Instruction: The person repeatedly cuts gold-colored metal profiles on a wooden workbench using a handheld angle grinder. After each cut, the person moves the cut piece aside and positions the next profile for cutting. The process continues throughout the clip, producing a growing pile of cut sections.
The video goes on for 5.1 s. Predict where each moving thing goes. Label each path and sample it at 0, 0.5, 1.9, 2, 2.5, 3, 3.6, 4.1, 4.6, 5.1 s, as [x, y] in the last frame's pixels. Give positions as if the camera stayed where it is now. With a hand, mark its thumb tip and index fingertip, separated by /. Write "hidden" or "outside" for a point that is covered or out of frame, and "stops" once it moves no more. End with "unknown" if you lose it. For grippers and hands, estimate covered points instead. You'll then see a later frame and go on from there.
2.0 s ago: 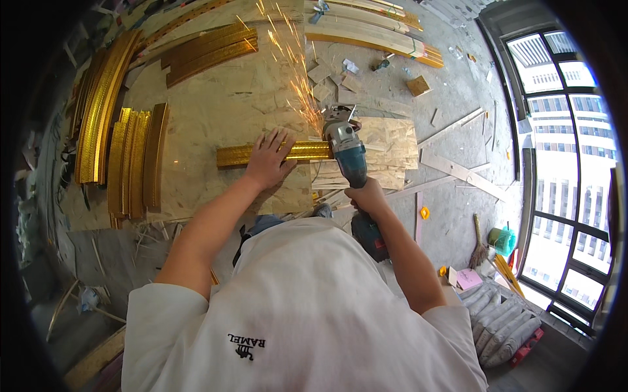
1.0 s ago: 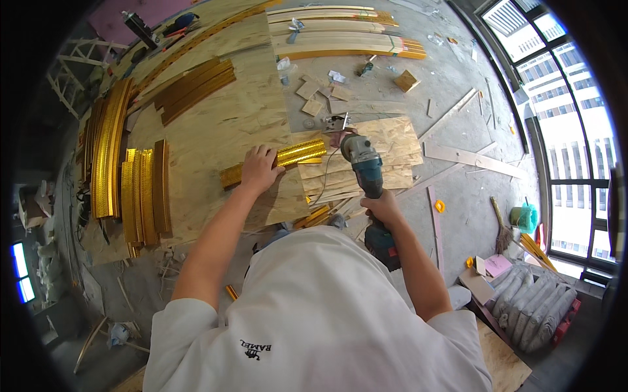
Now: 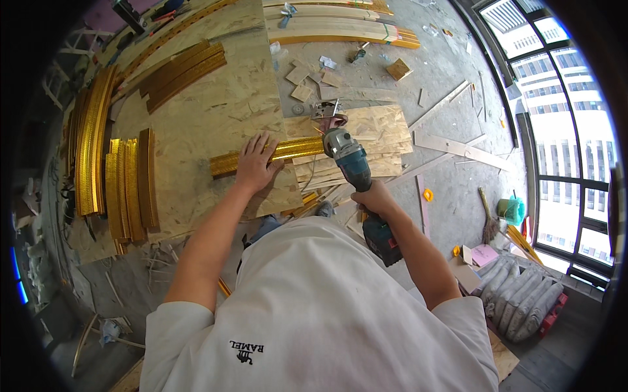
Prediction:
teal cordless angle grinder: [361, 181] [361, 181] [356, 183] [356, 182] [350, 167] [388, 172] [396, 198] [391, 202] [389, 202] [377, 196]
short gold metal profile: [268, 156] [268, 156] [267, 156] [268, 156] [266, 157] [194, 87] stops
short gold metal profile: [148, 179] [148, 179] [148, 179] [148, 179] [148, 179] [148, 179] [147, 176] [144, 178] [193, 137] [260, 162]
left hand: [284, 160]/[276, 139] [284, 161]/[276, 139] [284, 161]/[277, 139] [284, 161]/[277, 139] [283, 163]/[276, 141] [199, 122]/[192, 106] [155, 177]/[141, 173] [141, 181]/[137, 179] [189, 145]/[187, 133] [263, 171]/[261, 147]
right hand: [354, 196]/[360, 197] [355, 196]/[361, 197] [350, 199]/[354, 198] [349, 199]/[354, 197] [343, 183]/[348, 183] [375, 181]/[378, 182] [383, 207]/[385, 207] [378, 209]/[380, 210] [376, 211]/[378, 212] [366, 206]/[369, 207]

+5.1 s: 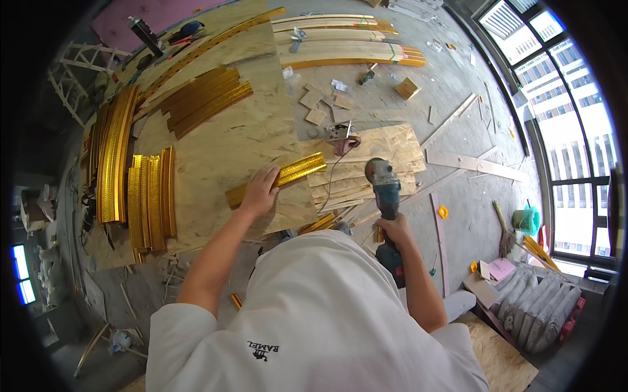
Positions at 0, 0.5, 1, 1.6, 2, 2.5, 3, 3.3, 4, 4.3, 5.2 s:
teal cordless angle grinder: [390, 211] [375, 206] [372, 207] [372, 206] [372, 207] [371, 207] [371, 207] [371, 206] [371, 210] [370, 212] [365, 207]
left hand: [280, 190]/[278, 167] [295, 191]/[289, 170] stops
right hand: [379, 221]/[382, 222] [368, 219]/[373, 221] [367, 220]/[372, 221] [367, 222]/[371, 221] [367, 222]/[371, 222] [365, 223]/[371, 224] [367, 223]/[371, 221] [367, 222]/[371, 219] [367, 225]/[369, 223] [365, 226]/[370, 224] [360, 222]/[364, 219]

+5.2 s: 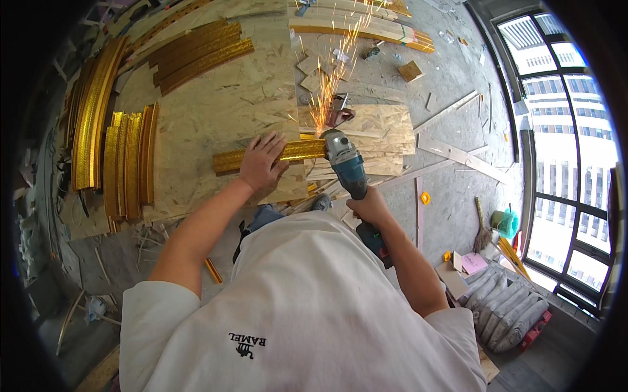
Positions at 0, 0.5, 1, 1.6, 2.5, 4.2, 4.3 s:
teal cordless angle grinder: [356, 187] [362, 163] [383, 174] [367, 182] [369, 182] [363, 186] [363, 186]
short gold metal profile: [271, 156] [268, 155] [248, 137] [274, 147] stops
left hand: [289, 162]/[285, 139] [276, 162]/[278, 139] [255, 148]/[260, 126] [289, 155]/[285, 133] [293, 154]/[287, 134] stops
right hand: [349, 202]/[353, 199] [353, 176]/[356, 177] [371, 183]/[374, 185] [358, 195]/[362, 197] [360, 196]/[365, 197] [355, 201]/[360, 200] [355, 200]/[360, 199]

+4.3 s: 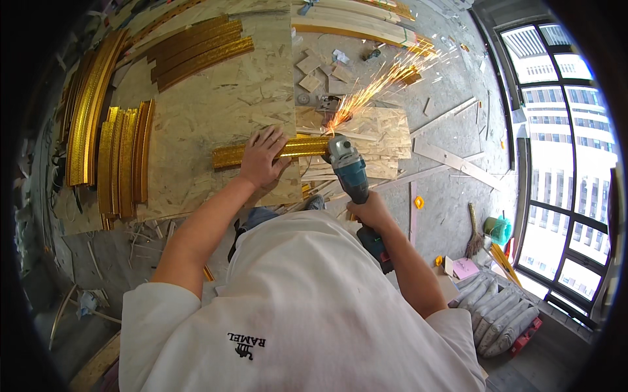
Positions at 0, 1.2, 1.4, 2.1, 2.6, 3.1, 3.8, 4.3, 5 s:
teal cordless angle grinder: [358, 192] [386, 190] [387, 210] [381, 215] [375, 204] [364, 197] stops
short gold metal profile: [271, 151] [204, 76] stops
short gold metal profile: [142, 151] [142, 151] [142, 154] [253, 151] [266, 151] [272, 160] stops
left hand: [290, 159]/[285, 137] [201, 103]/[195, 87] [161, 140]/[152, 134] [246, 159]/[241, 156] [274, 159]/[269, 135] [287, 168]/[285, 145] stops
right hand: [350, 206]/[354, 205] [372, 200]/[375, 201] [375, 219]/[377, 220] [370, 222]/[372, 224] [364, 215]/[366, 215] [354, 210]/[359, 211] stops

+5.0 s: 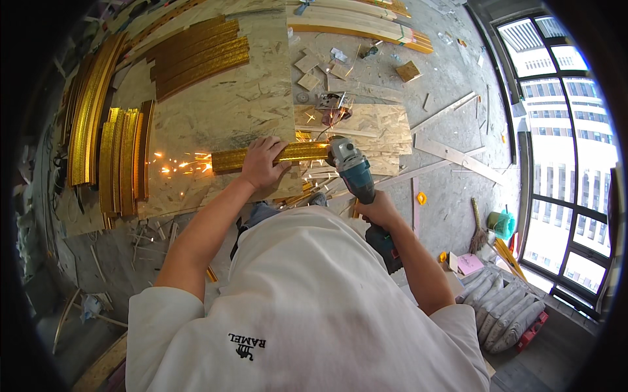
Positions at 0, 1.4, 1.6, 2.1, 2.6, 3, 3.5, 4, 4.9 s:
teal cordless angle grinder: [364, 191] [359, 194] [358, 194] [356, 188] [376, 164] [381, 182] [369, 184] stops
short gold metal profile: [271, 156] [269, 156] [268, 156] [269, 156] [259, 145] [246, 134] [270, 148] [272, 152] [272, 153]
left hand: [290, 164]/[286, 142] [291, 164]/[287, 142] [292, 165]/[287, 142] [291, 165]/[287, 142] [267, 148]/[263, 128] [252, 144]/[248, 123] [291, 155]/[285, 134] [293, 160]/[287, 138] [294, 159]/[286, 139]
right hand: [357, 208]/[361, 205] [353, 209]/[356, 205] [352, 208]/[355, 204] [349, 201]/[353, 198] [365, 173]/[367, 176] [367, 190]/[370, 193] [356, 196]/[361, 198] stops

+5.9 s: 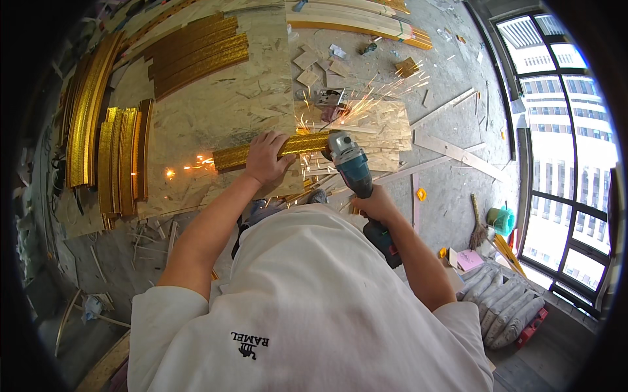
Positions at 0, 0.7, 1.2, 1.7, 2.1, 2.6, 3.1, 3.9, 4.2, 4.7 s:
teal cordless angle grinder: [361, 186] [359, 184] [351, 159] [389, 174] [388, 202] [393, 198] [387, 204] [377, 195] [367, 185] [362, 188]
short gold metal profile: [272, 151] [271, 152] [272, 153] [189, 53] [177, 38] stops
short gold metal profile: [142, 150] [142, 150] [142, 150] [142, 150] [145, 155] [147, 153] [150, 155] [255, 145] [271, 149] [271, 151]
left hand: [295, 157]/[287, 136] [295, 157]/[287, 136] [291, 161]/[287, 139] [203, 70]/[190, 52] [168, 160]/[151, 152] [154, 168]/[140, 163] [163, 166]/[142, 166] [252, 157]/[248, 132] [282, 159]/[280, 135] [288, 159]/[284, 137]
right hand: [355, 202]/[360, 201] [351, 198]/[355, 196] [344, 172]/[349, 173] [376, 183]/[379, 184] [377, 212]/[379, 212] [381, 206]/[383, 208] [376, 210]/[378, 211] [366, 204]/[368, 205] [356, 200]/[359, 200] [353, 202]/[357, 201]

